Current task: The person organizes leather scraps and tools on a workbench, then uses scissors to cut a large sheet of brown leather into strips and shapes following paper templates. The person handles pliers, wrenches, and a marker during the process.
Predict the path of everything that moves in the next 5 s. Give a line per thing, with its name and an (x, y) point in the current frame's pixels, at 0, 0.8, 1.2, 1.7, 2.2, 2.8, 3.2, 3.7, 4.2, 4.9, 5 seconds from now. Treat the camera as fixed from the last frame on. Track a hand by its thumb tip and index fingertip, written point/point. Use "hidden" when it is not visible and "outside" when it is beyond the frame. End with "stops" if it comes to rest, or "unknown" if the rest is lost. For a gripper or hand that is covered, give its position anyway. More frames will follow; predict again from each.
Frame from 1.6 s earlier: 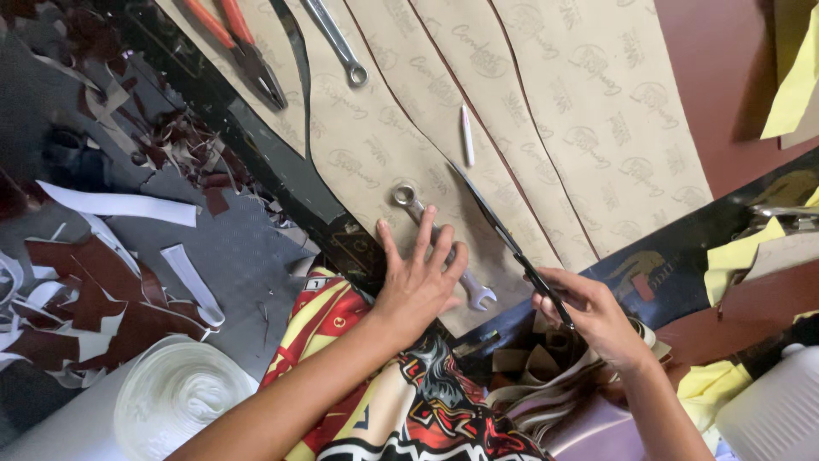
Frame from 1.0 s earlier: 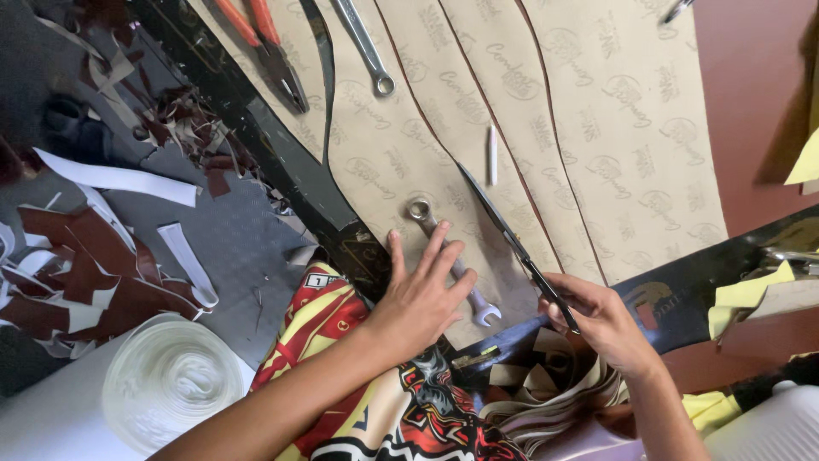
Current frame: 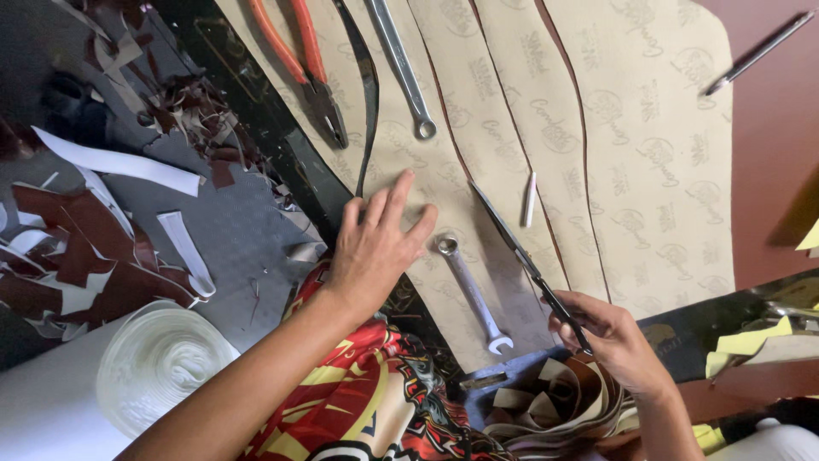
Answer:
black-handled scissors: (535, 274) (500, 265) (490, 255) (493, 253) (492, 239) (494, 229) (489, 217) (483, 190) (474, 183) (467, 168) (466, 157)
left hand: (422, 248)/(430, 202) (418, 249)/(423, 197) (423, 239)/(431, 184) (423, 214)/(422, 151) (427, 223)/(426, 164) (429, 224)/(426, 166) (425, 223)/(425, 165) (413, 212)/(421, 169) outside (343, 35)/outside (341, 32)/outside
right hand: (559, 328)/(546, 301) (514, 323)/(505, 297) (502, 312)/(495, 283) (505, 315)/(497, 286) (507, 301)/(500, 274) (513, 284)/(497, 259) (502, 269)/(495, 248) (496, 240)/(489, 216) (490, 238)/(483, 216) (481, 220)/(477, 203) (482, 209)/(478, 190)

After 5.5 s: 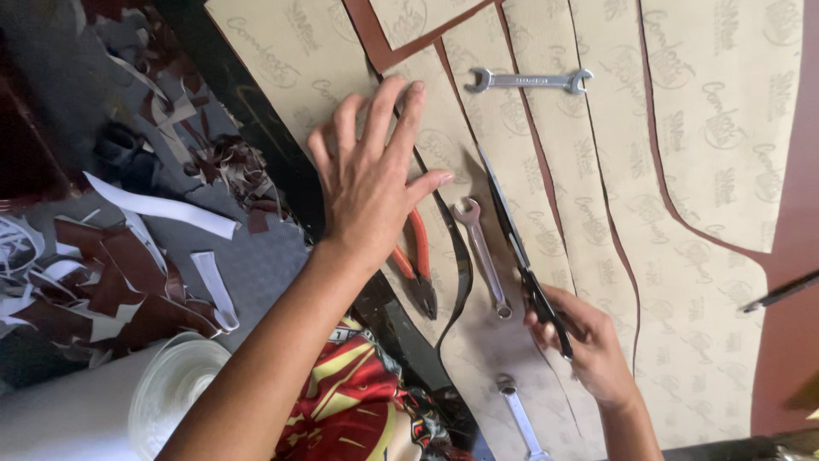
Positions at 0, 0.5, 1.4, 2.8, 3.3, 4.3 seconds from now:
black-handled scissors: (523, 262) (518, 249) (506, 215) (679, 402) outside outside
large combination wrench: (522, 420) (522, 420) (522, 420) (522, 420) (522, 420) (544, 439)
slim combination wrench: (485, 259) (485, 259) (485, 259) (485, 259) (521, 309) (605, 367)
left hand: (446, 184)/(417, 90) (448, 187)/(419, 89) (447, 188)/(415, 86) (497, 215)/(515, 171) (519, 309)/(533, 308) (537, 433)/(550, 433)
right hand: (539, 326)/(529, 293) (532, 312)/(523, 277) (517, 272)/(509, 240) (640, 460)/(632, 421) outside outside

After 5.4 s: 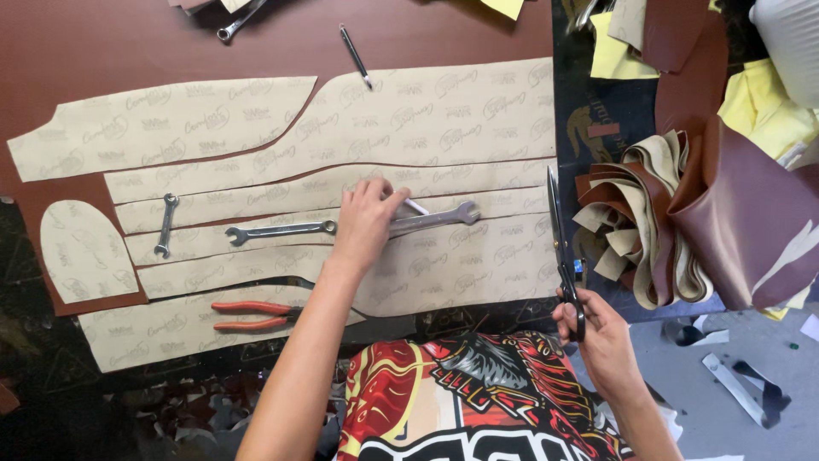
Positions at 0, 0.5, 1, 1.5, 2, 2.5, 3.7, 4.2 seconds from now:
black-handled scissors: (563, 260) (561, 264) (555, 259) (532, 256) (526, 253) (567, 251) (627, 237) (624, 240)
large combination wrench: (422, 222) (422, 222) (425, 216) (416, 219) (419, 216) (359, 219) stops
slim combination wrench: (282, 232) (282, 232) (282, 232) (262, 228) (259, 235) stops
white marking pen: (412, 205) (397, 196) (350, 201) stops
beige-backed curved leather piece: (403, 275) (403, 275) (403, 275) (403, 275) (403, 275) (403, 275) (364, 286) (363, 289)
left hand: (384, 211)/(405, 196) (386, 195)/(388, 181) (387, 231)/(389, 214) (288, 238)/(286, 224) (369, 222)/(369, 214) (394, 231)/(391, 213) (469, 270)/(461, 251) (516, 262)/(514, 252)
right hand: (567, 308)/(558, 293) (566, 309)/(556, 297) (561, 308)/(551, 295) (540, 303)/(532, 293) (534, 299)/(525, 288) (574, 296)/(563, 286) (686, 265)/(669, 258) (680, 248)/(671, 243)

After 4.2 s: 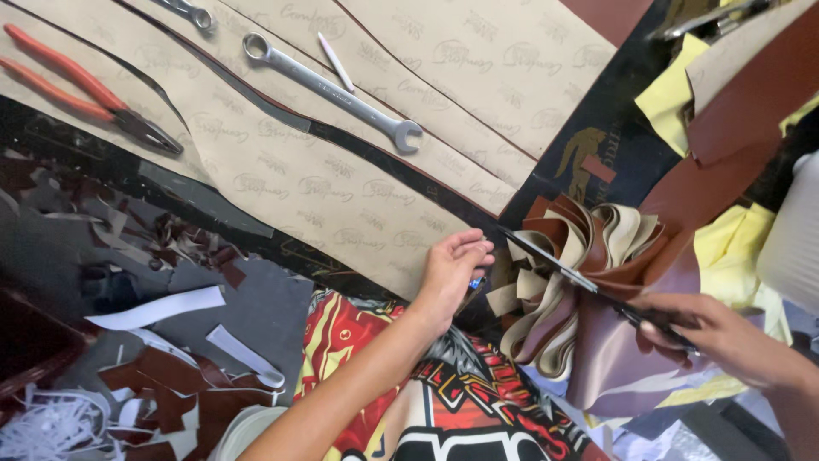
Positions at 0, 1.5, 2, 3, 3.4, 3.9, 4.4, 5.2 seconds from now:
black-handled scissors: (591, 286) (564, 286) (564, 285) (531, 254) (526, 244) (506, 222) (492, 202) (483, 183)
thin brown leather trimming: hidden (484, 234) (483, 232) (473, 228) (466, 221) (459, 216) (457, 202) (452, 199)
left hand: (482, 248)/(482, 236) (489, 237)/(492, 241) (488, 237)/(489, 241) (490, 241)/(491, 244) (491, 240)/(491, 246) (487, 244)/(487, 248) stops
right hand: (639, 323)/(626, 311) (626, 338)/(601, 317) (619, 337)/(599, 318) (584, 306)/(566, 286) (575, 290)/(557, 269) (548, 262)/(534, 246) (531, 233)/(517, 221) (523, 209)/(511, 199)

